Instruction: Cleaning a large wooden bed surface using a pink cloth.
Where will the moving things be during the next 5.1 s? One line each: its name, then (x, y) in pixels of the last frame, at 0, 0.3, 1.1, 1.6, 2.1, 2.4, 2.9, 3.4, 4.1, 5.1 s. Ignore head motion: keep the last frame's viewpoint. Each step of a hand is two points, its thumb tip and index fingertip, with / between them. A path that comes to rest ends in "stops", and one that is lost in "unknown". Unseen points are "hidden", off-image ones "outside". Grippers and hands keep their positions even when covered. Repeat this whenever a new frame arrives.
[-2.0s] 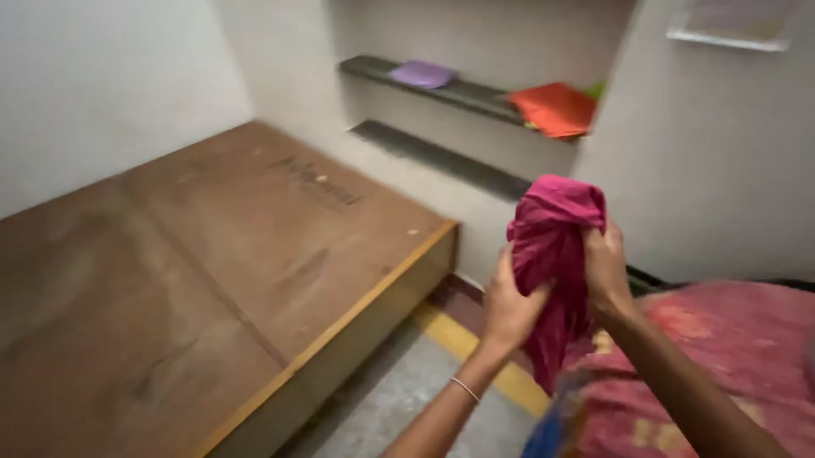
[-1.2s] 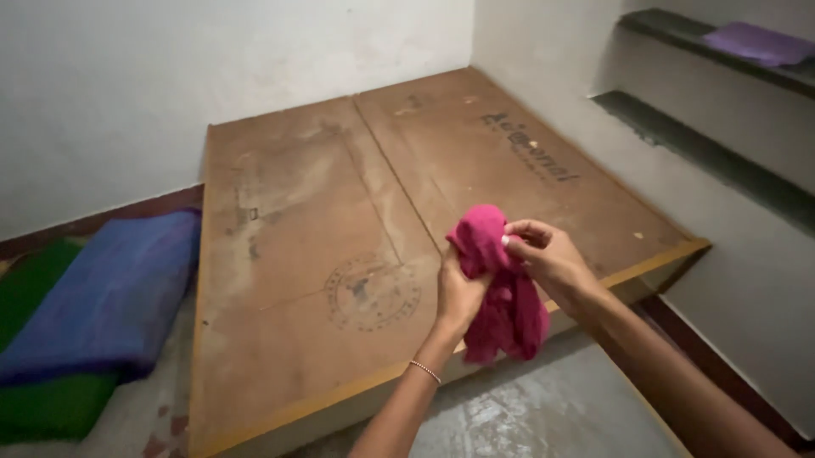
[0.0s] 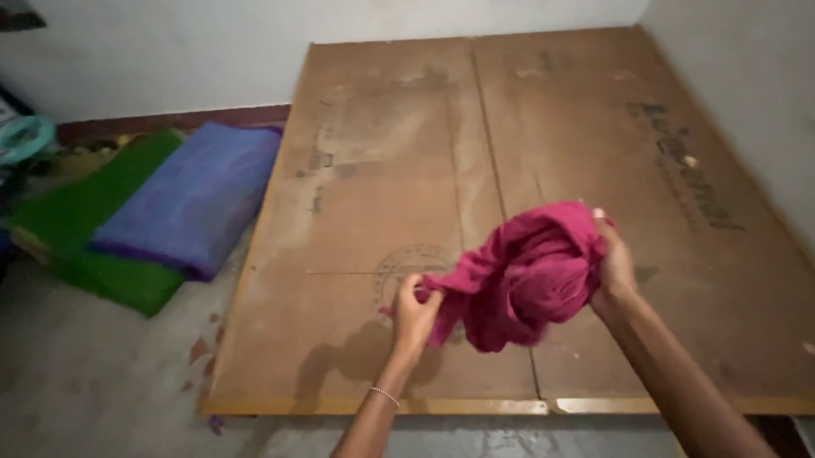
pink cloth: (528, 277) (418, 300) (212, 300) (133, 253) (143, 249) (144, 250) (208, 284) (263, 347) (333, 245) (308, 341)
left hand: (441, 288)/(436, 284) (403, 299)/(400, 278) (147, 297)/(166, 263) (76, 235)/(65, 204) (101, 217)/(118, 198) (101, 270)/(142, 203) (212, 283)/(246, 256) (226, 356)/(264, 367) (316, 267)/(334, 260) (300, 338)/(312, 335)
right hand: (603, 219)/(576, 218) (416, 222)/(411, 228) (244, 229)/(250, 210) (198, 221)/(204, 220) (193, 241)/(195, 234) (178, 243)/(204, 228) (238, 307)/(261, 304) (264, 375)/(280, 385) (310, 355)/(326, 356) (278, 386)/(297, 393)

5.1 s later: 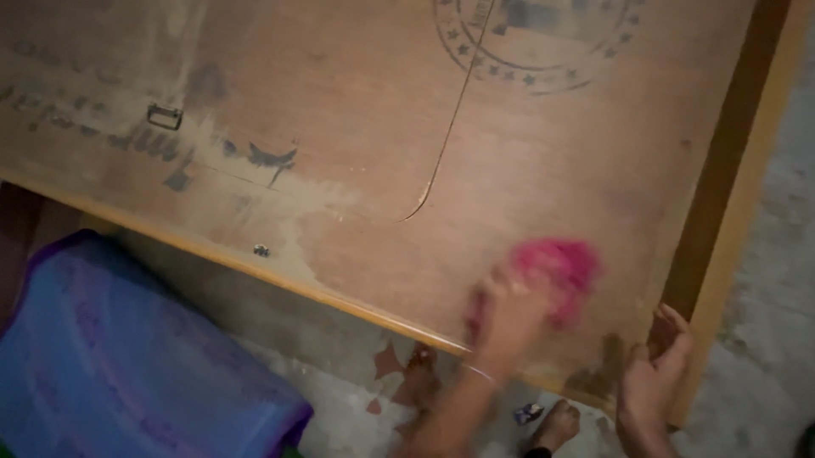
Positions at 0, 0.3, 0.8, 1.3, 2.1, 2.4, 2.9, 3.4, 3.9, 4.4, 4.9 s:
pink cloth: (541, 286) (275, 232) (442, 313) (488, 303) (475, 317) (316, 219) (506, 268) (555, 238) (581, 24) (527, 45) (496, 98)
left hand: (532, 301)/(530, 280) (292, 233)/(286, 203) (448, 358)/(463, 328) (515, 351)/(518, 333) (480, 345)/(490, 326) (351, 256)/(357, 216) (488, 290)/(521, 276) (553, 269)/(581, 262) (590, 52)/(603, 27) (505, 82)/(534, 52) unknown
right hand: (638, 341)/(661, 308) (584, 338)/(607, 308) (559, 352)/(579, 318) (561, 355)/(580, 322) (515, 329)/(547, 307) (524, 322)/(552, 304) (547, 313)/(567, 298) (619, 240)/(627, 224) (644, 200)/(652, 178) (622, 185)/(629, 162) (599, 183)/(608, 163)

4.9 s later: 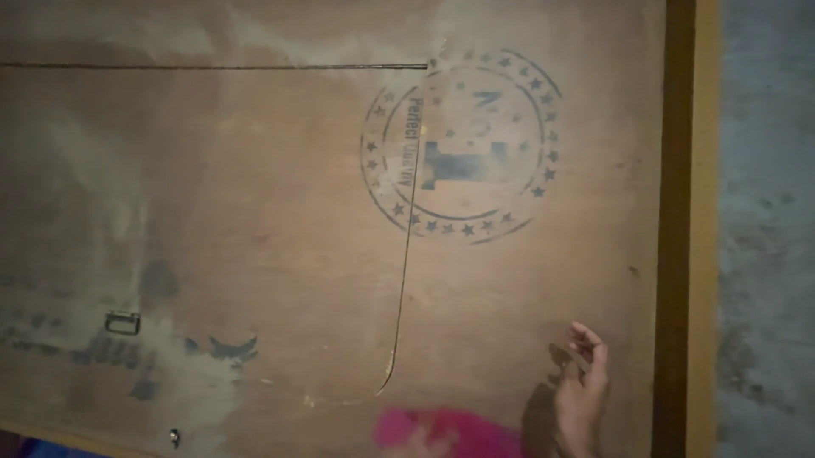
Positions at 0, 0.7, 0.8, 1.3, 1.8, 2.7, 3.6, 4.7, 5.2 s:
pink cloth: (430, 292) (400, 391) (384, 360) (433, 280) (413, 188) (462, 185) (459, 185) (391, 328) (337, 391)
right hand: (569, 360)/(572, 332) (499, 375)/(505, 331) (500, 372)/(506, 329) (513, 362)/(494, 323) (511, 310)/(490, 279) (501, 232)/(503, 200) (503, 230)/(500, 198) (465, 346)/(444, 317) (486, 440)/(442, 417)

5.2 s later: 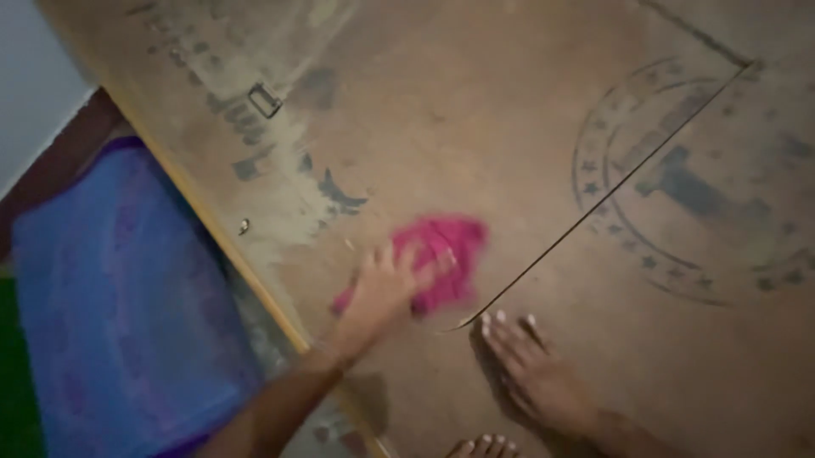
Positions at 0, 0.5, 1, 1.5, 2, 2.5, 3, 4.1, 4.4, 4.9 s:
pink cloth: (427, 265) (565, 286) (686, 298) (711, 244) (718, 221) (721, 308) (700, 320) outside outside outside
left hand: (414, 294)/(451, 256) (526, 308)/(581, 277) (652, 306)/(731, 294) (683, 242)/(753, 224) (697, 210)/(742, 150) (668, 317)/(768, 303) (691, 330)/(741, 338) outside outside outside
right hand: (507, 391)/(486, 347) (607, 338)/(626, 292) (689, 314)/(717, 289) (710, 291)/(751, 264) (668, 281)/(643, 274) (796, 279)/(781, 271) (733, 317)/(745, 302) outside outside outside

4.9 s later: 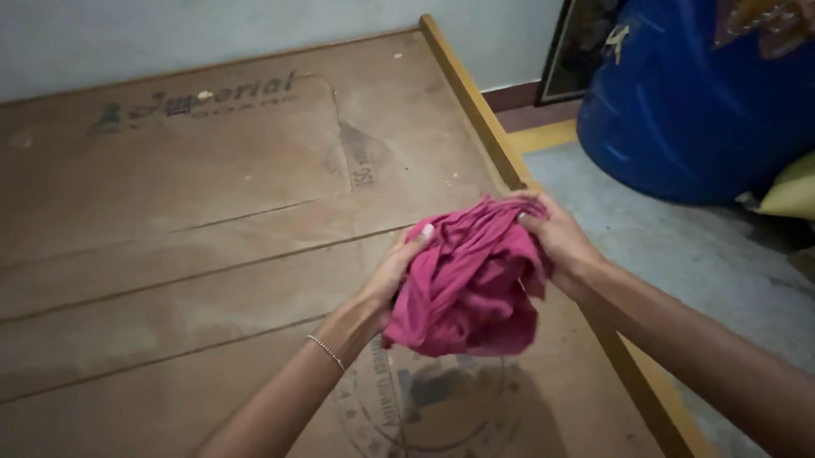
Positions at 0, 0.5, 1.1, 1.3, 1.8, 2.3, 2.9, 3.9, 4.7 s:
pink cloth: (471, 280) (489, 276) (503, 332) (548, 453) (464, 301) (480, 419) outside (298, 329) (354, 319)
left hand: (425, 228)/(442, 221) (462, 251)/(472, 219) (496, 334)/(504, 300) outside (459, 305)/(459, 283) (467, 429)/(488, 422) outside (309, 343)/(305, 318) (365, 339)/(370, 311)
right hand: (520, 214)/(507, 204) (526, 237)/(510, 251) (552, 302)/(536, 281) (579, 326)/(555, 315) (567, 373)/(551, 351) (552, 384)/(548, 364) (522, 376)/(513, 350) (492, 326)/(486, 309) (389, 310)/(370, 297)

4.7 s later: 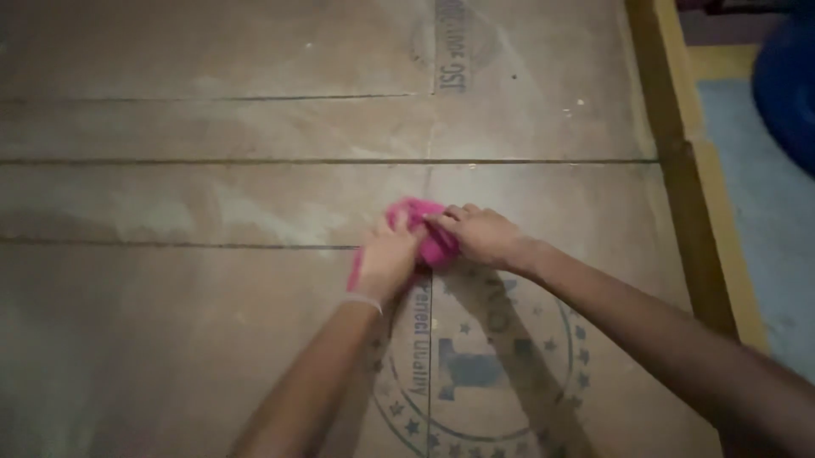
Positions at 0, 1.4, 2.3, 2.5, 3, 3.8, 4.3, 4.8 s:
pink cloth: (410, 238) (533, 250) (481, 230) (553, 251) (544, 181) (606, 191) (356, 190) (497, 249)
left hand: (419, 262)/(430, 234) (522, 261)/(533, 249) (502, 239)/(486, 223) (538, 266)/(548, 240) (548, 218)/(560, 191) (604, 203)/(598, 187) (376, 192)/(364, 178) (482, 282)/(487, 256)
right hand: (451, 238)/(433, 218) (580, 184)/(566, 134) (507, 219)/(467, 178) (535, 201)/(514, 183) (627, 162)/(613, 167) (642, 146)/(620, 150) (595, 169)/(582, 160) (589, 143)/(582, 137)

